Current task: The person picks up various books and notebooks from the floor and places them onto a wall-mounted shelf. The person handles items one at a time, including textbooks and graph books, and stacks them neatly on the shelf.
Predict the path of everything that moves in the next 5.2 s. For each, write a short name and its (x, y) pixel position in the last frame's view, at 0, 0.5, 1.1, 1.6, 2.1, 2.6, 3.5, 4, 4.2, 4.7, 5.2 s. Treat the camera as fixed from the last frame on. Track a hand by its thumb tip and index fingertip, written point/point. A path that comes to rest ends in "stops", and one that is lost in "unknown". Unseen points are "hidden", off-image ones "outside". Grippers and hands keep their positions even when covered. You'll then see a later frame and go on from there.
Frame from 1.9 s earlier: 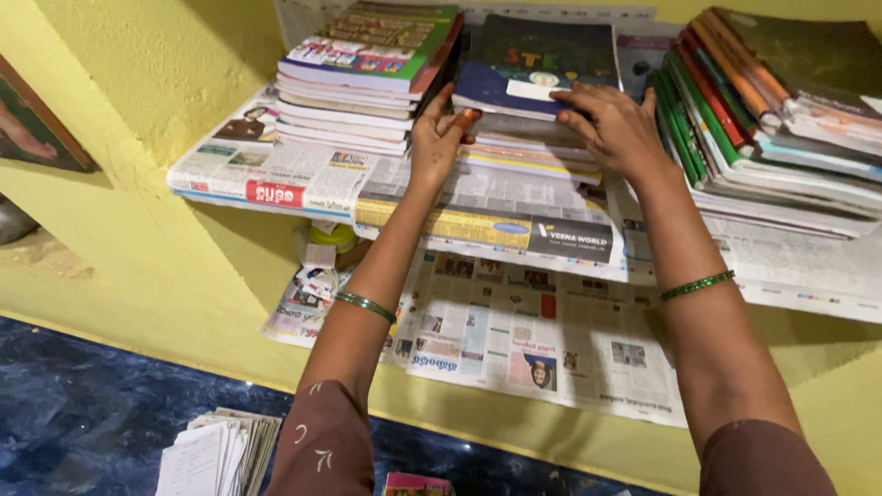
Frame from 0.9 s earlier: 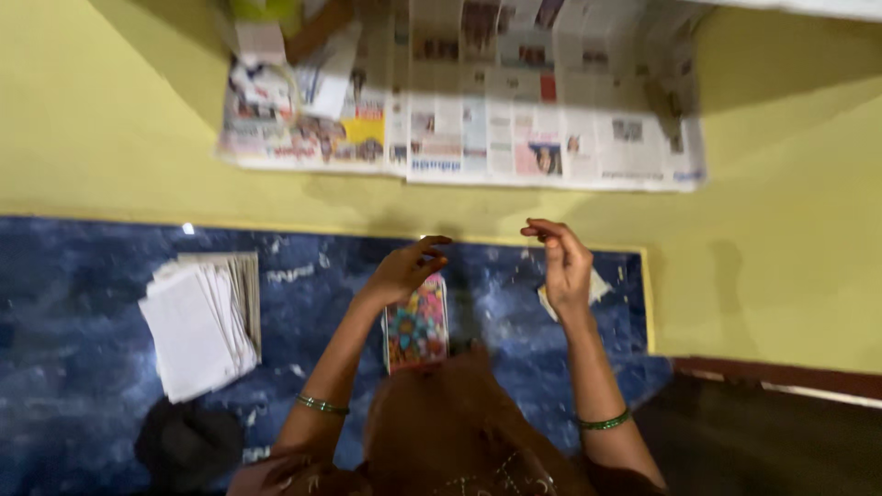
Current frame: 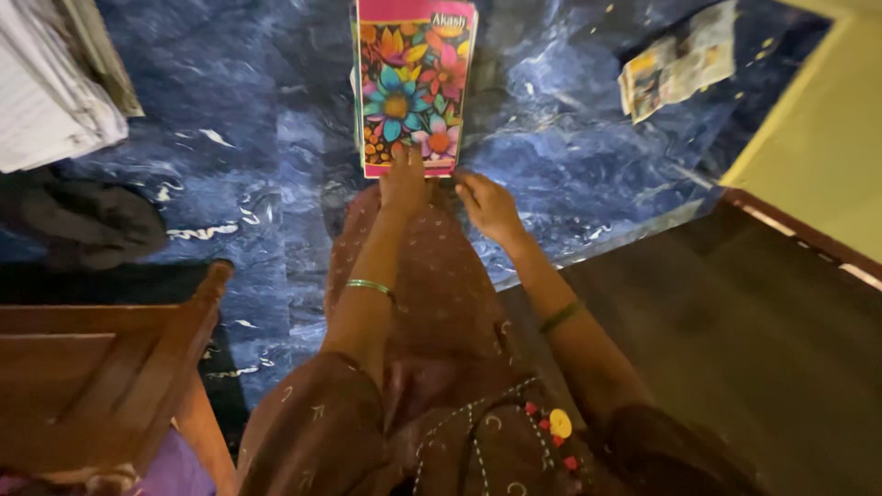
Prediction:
pink floral notebook: (412, 85) (413, 85) (429, 92) (466, 184) hidden hidden hidden hidden hidden hidden hidden
left hand: (431, 182)/(415, 145) (394, 121)/(360, 96) (404, 119)/(386, 90) (395, 213)/(369, 153) unknown
right hand: (458, 186)/(456, 172) (451, 136)/(464, 113) (463, 138)/(469, 126) (536, 227)/(539, 198) outside unknown

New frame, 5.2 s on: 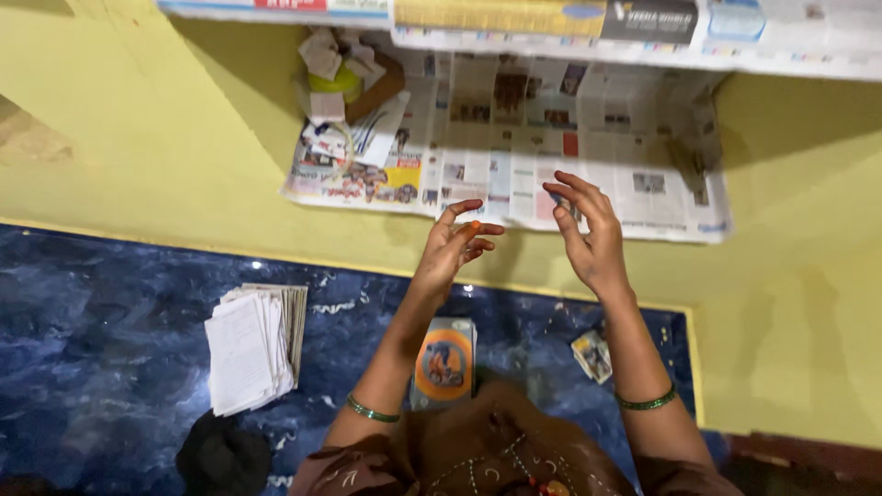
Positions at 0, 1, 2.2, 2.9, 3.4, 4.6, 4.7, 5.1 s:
grey and orange notebook with cyclist cover: (444, 362) (444, 362) (466, 377) (473, 376) (485, 388) (588, 306) (609, 278) (633, 74)
left hand: (476, 222)/(480, 204) (472, 377)/(474, 365) (466, 407)/(446, 392) (463, 385)/(448, 376) (468, 400)/(459, 385) (514, 404)/(508, 341) (527, 385)/(522, 327) (538, 180)/(527, 129)
right hand: (556, 207)/(551, 187) (501, 351)/(497, 338) (486, 406)/(490, 393) (494, 396)/(500, 383) (521, 406)/(522, 400) (647, 357)/(656, 324) (667, 336)/(677, 298) (724, 123)/(717, 97)

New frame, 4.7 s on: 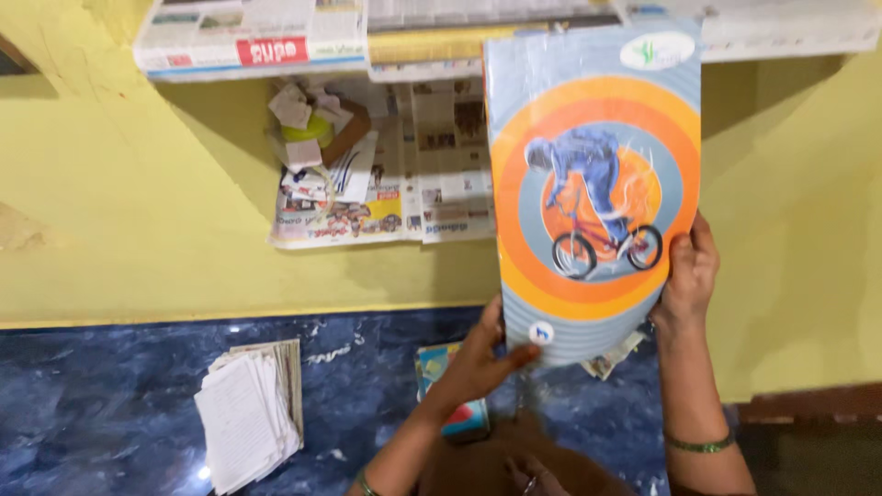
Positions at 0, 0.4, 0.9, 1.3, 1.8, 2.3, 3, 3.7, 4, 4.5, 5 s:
grey and orange notebook with cyclist cover: (595, 193) outside outside outside outside outside hidden hidden hidden hidden hidden
blue notebook with red and green shapes: (444, 382) (444, 382) (444, 382) (444, 382) (444, 382) (444, 382) (444, 382) (444, 382) (444, 382) (444, 382) (480, 396)
left hand: (534, 345)/(512, 281) (491, 96)/(467, 48) outside outside outside outside (507, 154)/(495, 130) (468, 365)/(464, 347) (467, 397)/(465, 381) (489, 427)/(478, 415) (491, 430)/(469, 415)
right hand: (680, 233)/(676, 197) outside outside outside outside outside (562, 137)/(551, 116) (527, 342)/(521, 325) (496, 359)/(492, 347) (497, 414)/(495, 407) (509, 426)/(512, 409)

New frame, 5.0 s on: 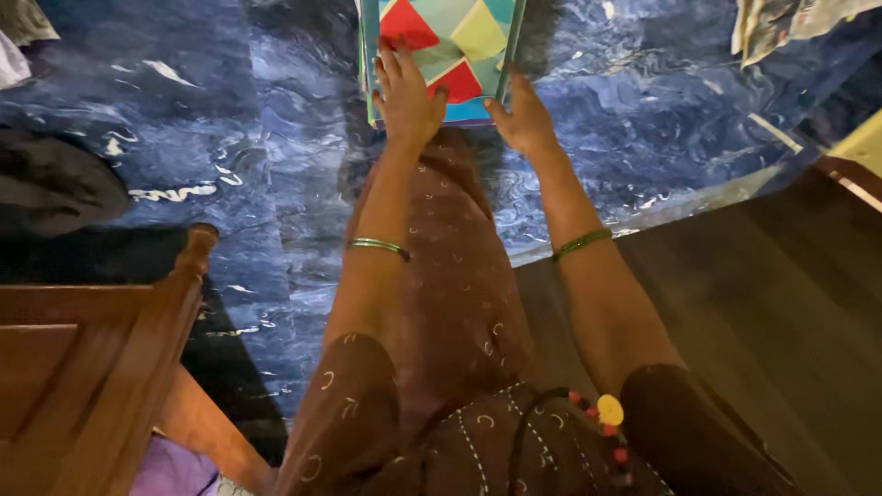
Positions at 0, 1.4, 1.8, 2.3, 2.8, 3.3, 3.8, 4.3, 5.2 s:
left hand: (443, 93)/(396, 38) outside/(558, 495) unknown
right hand: (486, 99)/(508, 57) outside unknown

